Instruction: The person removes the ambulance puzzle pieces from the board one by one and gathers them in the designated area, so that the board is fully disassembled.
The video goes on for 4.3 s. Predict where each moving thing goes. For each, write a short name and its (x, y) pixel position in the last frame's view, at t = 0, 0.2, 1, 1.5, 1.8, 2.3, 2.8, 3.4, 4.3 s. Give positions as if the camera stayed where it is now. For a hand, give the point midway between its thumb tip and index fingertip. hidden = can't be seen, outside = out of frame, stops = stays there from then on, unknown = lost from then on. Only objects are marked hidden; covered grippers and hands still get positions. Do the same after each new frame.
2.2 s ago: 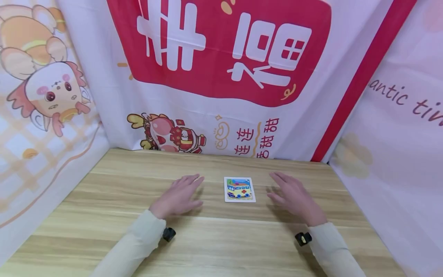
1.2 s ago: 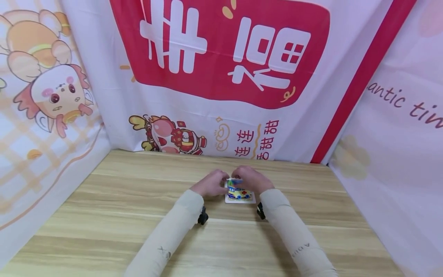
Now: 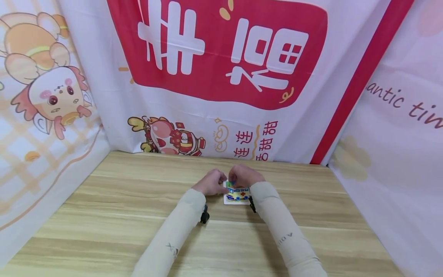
green corner puzzle piece: (229, 185) (229, 184) (229, 185) (229, 185) (229, 185) (229, 183) (233, 180) (265, 185) (269, 191)
right hand: (229, 186) (229, 185) (228, 185) (227, 185) (228, 185) (227, 182) (233, 178) (263, 180) (266, 186)

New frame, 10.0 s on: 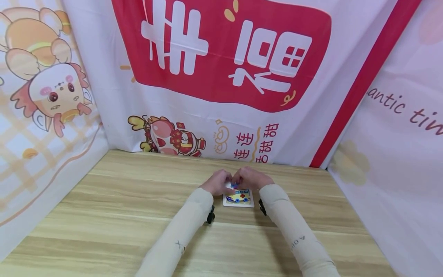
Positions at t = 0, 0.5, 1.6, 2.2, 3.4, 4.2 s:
blue and red edge puzzle piece: (235, 186) (235, 187) (237, 186) (237, 185) (282, 187) (284, 193)
right hand: (231, 187) (231, 187) (238, 185) (237, 185) (283, 185) (285, 191)

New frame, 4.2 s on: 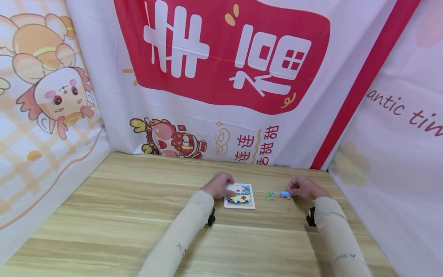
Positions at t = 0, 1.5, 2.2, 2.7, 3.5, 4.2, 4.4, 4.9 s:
blue corner puzzle piece: (246, 189) (246, 189) (245, 190) (246, 189) (246, 188) (262, 185) (276, 187) (302, 197)
right hand: (286, 192) (245, 189) (242, 189) (244, 189) (244, 185) (260, 182) (275, 182) (301, 192)

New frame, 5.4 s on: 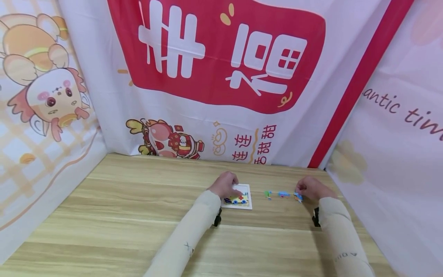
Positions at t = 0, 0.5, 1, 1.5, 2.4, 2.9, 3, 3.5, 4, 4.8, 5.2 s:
blue, white and yellow edge puzzle piece: hidden hidden (228, 195) (228, 195) (229, 195) (229, 193) (228, 193) (229, 191) (248, 190) (272, 206) (271, 206)
left hand: (236, 189) (237, 189) (232, 185) (225, 191) stops
right hand: (295, 193) (294, 191) (274, 188) (237, 190) (228, 194) (228, 193) (228, 193) (229, 189) (248, 187) (270, 202) (269, 202)

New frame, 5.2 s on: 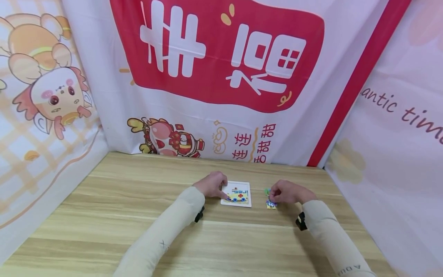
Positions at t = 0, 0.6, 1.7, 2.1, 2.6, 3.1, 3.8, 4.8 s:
yellow puzzle piece with blue windows: (235, 194) (235, 194) (235, 194) (236, 193) (236, 193) (236, 192) (246, 190) (289, 208)
right hand: (268, 200) (256, 196) (234, 191) (234, 191) (235, 190) (234, 188) (244, 185) (287, 201)

